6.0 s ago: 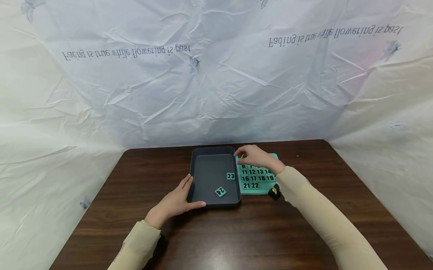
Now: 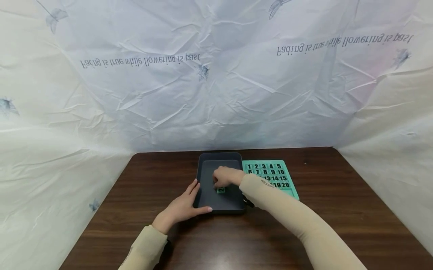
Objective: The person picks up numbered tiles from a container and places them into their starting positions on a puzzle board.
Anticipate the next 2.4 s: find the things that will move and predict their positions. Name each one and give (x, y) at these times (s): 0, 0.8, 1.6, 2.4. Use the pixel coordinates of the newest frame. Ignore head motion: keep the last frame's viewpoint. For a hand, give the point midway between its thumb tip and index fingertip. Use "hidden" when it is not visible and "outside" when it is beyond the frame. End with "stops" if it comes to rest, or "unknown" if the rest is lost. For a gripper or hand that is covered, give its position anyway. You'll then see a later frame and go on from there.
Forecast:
green number tile 24: (221, 189) (222, 187) (248, 165) (284, 183)
right hand: (216, 189) (224, 189) (250, 167) (287, 185)

